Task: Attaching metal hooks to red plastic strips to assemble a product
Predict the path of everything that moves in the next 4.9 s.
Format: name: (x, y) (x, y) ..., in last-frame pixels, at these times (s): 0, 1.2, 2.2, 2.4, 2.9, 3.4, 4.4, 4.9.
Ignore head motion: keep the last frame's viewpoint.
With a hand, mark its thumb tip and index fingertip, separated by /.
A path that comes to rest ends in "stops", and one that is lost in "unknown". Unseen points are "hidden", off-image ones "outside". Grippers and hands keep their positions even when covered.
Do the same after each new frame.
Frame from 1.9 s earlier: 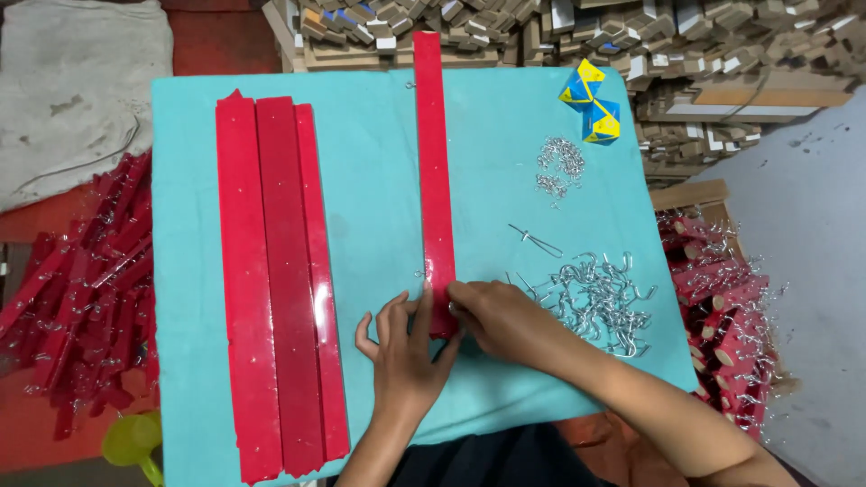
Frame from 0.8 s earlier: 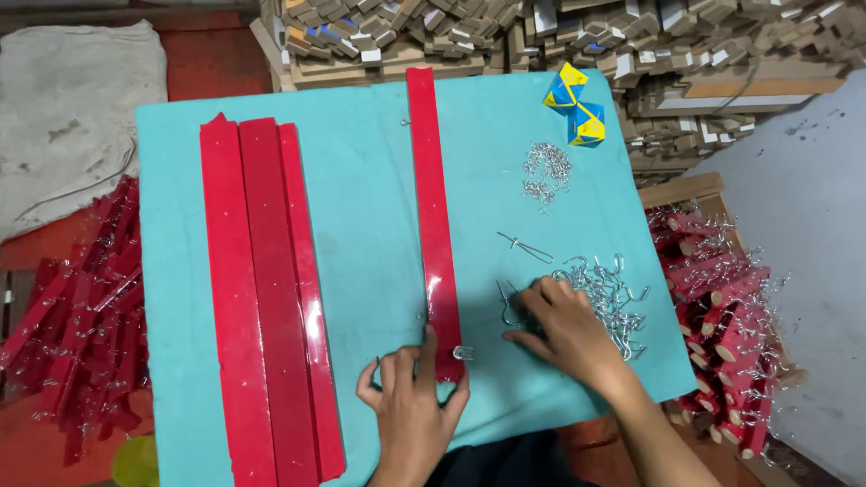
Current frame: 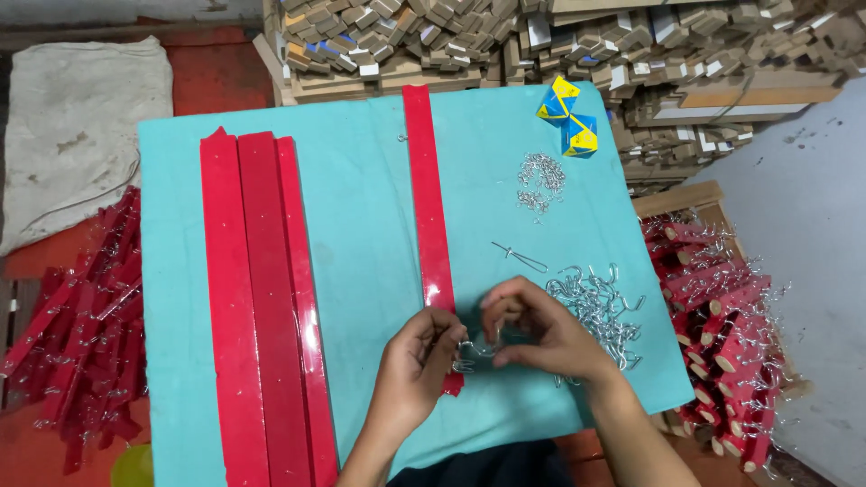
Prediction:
metal wire hook: (476, 346) (450, 277) (442, 275) (440, 274) (448, 275) (452, 317) stops
metal wire hook: hidden hidden hidden hidden hidden (516, 304) (455, 257) (455, 245)
left hand: (457, 328)/(461, 342) (445, 318)/(438, 281) (447, 316)/(437, 279) (445, 317)/(435, 278) (461, 329)/(422, 262) (462, 332)/(416, 272) (445, 271)/(452, 268) (443, 288)/(438, 242)
right hand: (491, 364)/(486, 308) (460, 280)/(460, 286) (460, 286)/(458, 290) (448, 289)/(455, 296) (443, 306)/(446, 288) (519, 308)/(522, 304) (463, 260)/(456, 254) (464, 244)/(462, 240)

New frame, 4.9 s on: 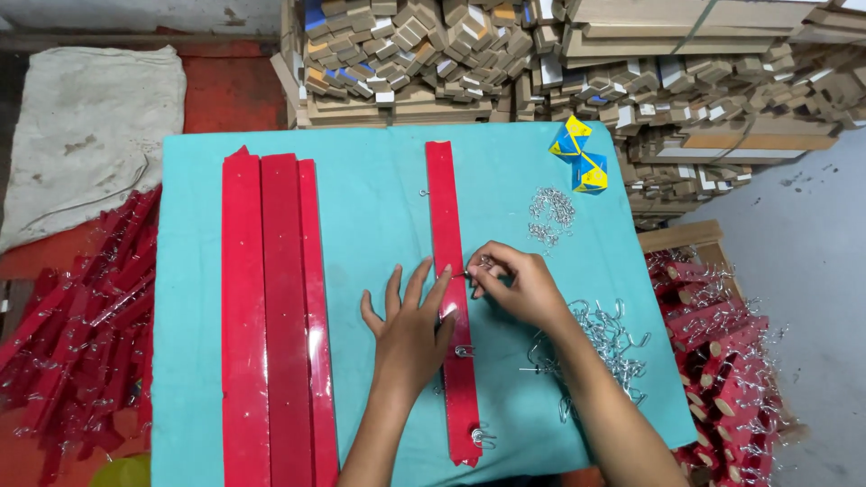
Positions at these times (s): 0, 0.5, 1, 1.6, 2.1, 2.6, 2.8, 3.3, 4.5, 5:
metal wire hook: hidden hidden hidden (503, 300) (481, 269) (466, 240) (465, 225) (456, 212) stops
left hand: (451, 317)/(448, 271) (455, 315)/(446, 264) (455, 321)/(440, 268) (494, 325)/(486, 285) (494, 288)/(484, 260) (458, 254)/(471, 252) (460, 237)/(469, 231) (442, 243)/(436, 201) (447, 246)/(427, 196) (449, 228)/(426, 165)
right hand: (473, 274)/(471, 270) (461, 274)/(462, 276) (479, 290)/(481, 271) (514, 305)/(521, 299) (495, 256)/(513, 263) (481, 220)/(494, 216) (468, 212)/(468, 215) (458, 205)/(459, 208) (454, 229)/(457, 207) (494, 284)/(487, 276)

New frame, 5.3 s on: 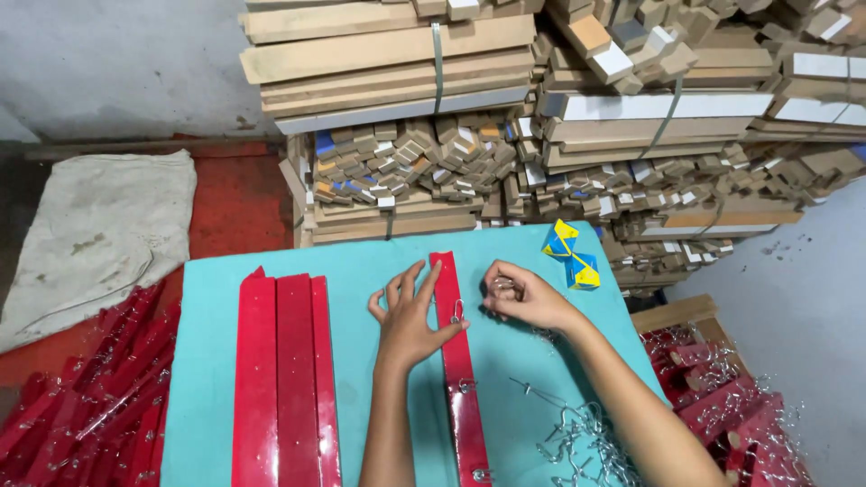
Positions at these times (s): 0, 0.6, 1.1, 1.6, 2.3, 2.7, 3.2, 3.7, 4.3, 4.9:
red plastic strip: (460, 392) (460, 392) (460, 392) (460, 392) (460, 392) (456, 375) (499, 376) (744, 439) (713, 384) (715, 381)
metal wire hook: (480, 475) hidden hidden hidden hidden hidden hidden (746, 469) hidden hidden
metal wire hook: (465, 386) (465, 386) (465, 386) (465, 386) (465, 386) (465, 383) (531, 397) (820, 409) hidden hidden
metal wire hook: (457, 311) (457, 311) (457, 311) (457, 311) (457, 311) (454, 310) (503, 298) (838, 357) hidden hidden
metal wire hook: (502, 285) (461, 247) (460, 245) (460, 250) (452, 261) (445, 255) (502, 220) (858, 325) hidden hidden
left hand: (462, 330)/(439, 264) (466, 324)/(440, 263) (462, 324)/(436, 261) (460, 325)/(436, 262) (468, 326)/(427, 266) (466, 322)/(430, 263) (506, 293)/(479, 220) (844, 417)/(764, 348) (712, 398)/(696, 380) (724, 399)/(696, 387)
right hand: (487, 306)/(486, 290) (453, 251)/(459, 252) (453, 249)/(458, 249) (452, 251)/(462, 251) (442, 262)/(453, 265) (440, 261)/(447, 249) (525, 475)/(518, 472) (741, 460)/(733, 436) (726, 384)/(713, 392) (742, 387)/(744, 390)

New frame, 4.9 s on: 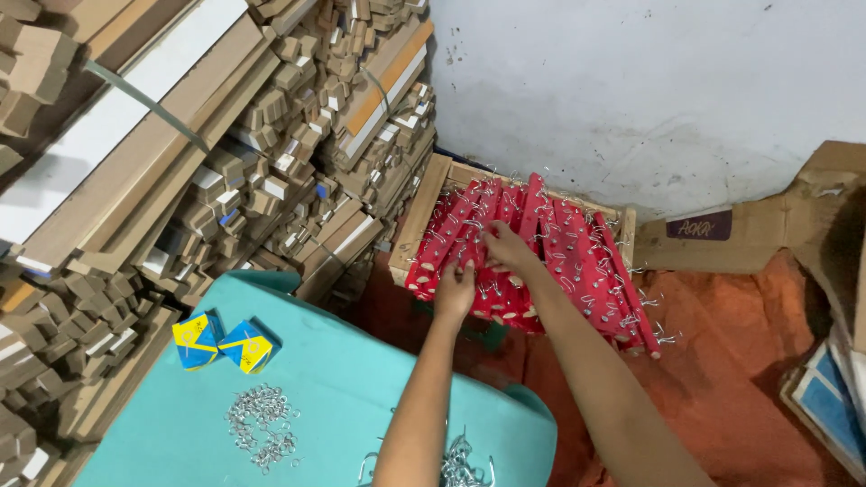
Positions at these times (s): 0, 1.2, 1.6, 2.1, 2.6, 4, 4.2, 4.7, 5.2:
left hand: (474, 262)/(462, 263) outside outside outside outside outside outside outside outside
right hand: (481, 232)/(490, 224) outside outside outside outside outside outside outside outside

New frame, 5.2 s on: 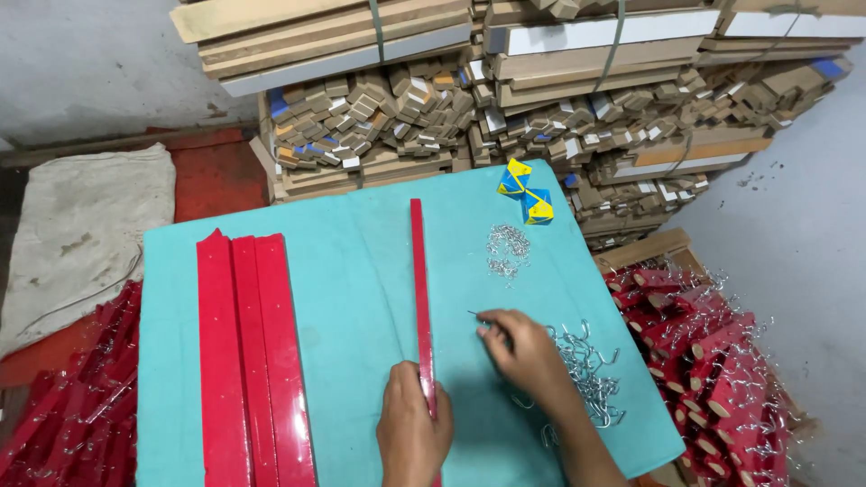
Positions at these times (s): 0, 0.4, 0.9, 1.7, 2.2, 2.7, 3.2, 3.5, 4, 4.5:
dark red plastic strip: (424, 345) (440, 340) (446, 332) (447, 331) (449, 330) (449, 338) (448, 334) (446, 336) (443, 319) (443, 314)
small metal screw eye: hidden hidden (482, 248) (440, 235) (437, 233) stops
left hand: (435, 386)/(425, 387) (457, 350)/(430, 317) (451, 295)/(428, 252) (449, 296)/(427, 250) stops
right hand: (481, 332)/(476, 317) (509, 274)/(507, 271) (487, 252)/(482, 245) (443, 238)/(439, 228) (437, 241)/(438, 237) (442, 250)/(432, 225) (439, 245)/(444, 246) (445, 234)/(435, 221) (440, 242)/(429, 241) (435, 237)/(442, 245)

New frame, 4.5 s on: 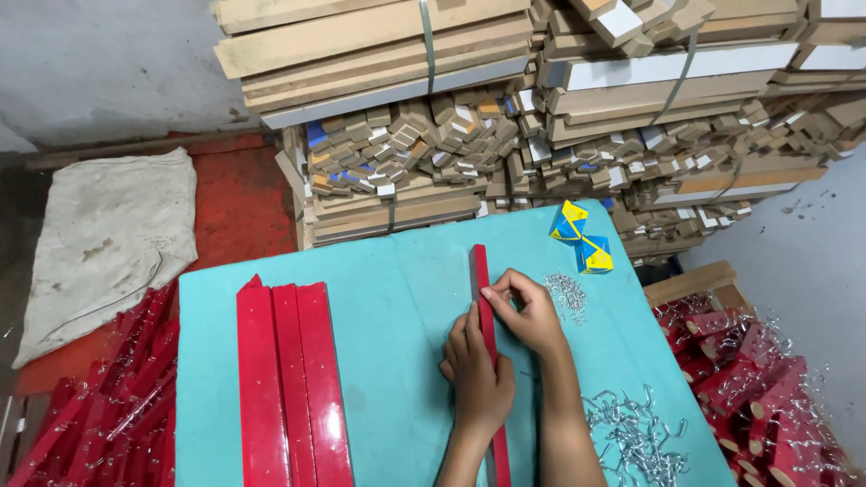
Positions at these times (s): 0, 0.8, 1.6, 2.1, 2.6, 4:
dark red plastic strip: (492, 376) (482, 382) (475, 366) (475, 371) (478, 374) (480, 382)
small metal screw eye: (484, 291) (466, 290) stops
left hand: (498, 361)/(475, 308) (485, 362)/(454, 308) stops
right hand: (487, 291)/(494, 301) (467, 291)/(475, 292) (469, 291)/(465, 288) (484, 280)/(467, 278) (471, 292)/(461, 286) (466, 293)/(458, 289)

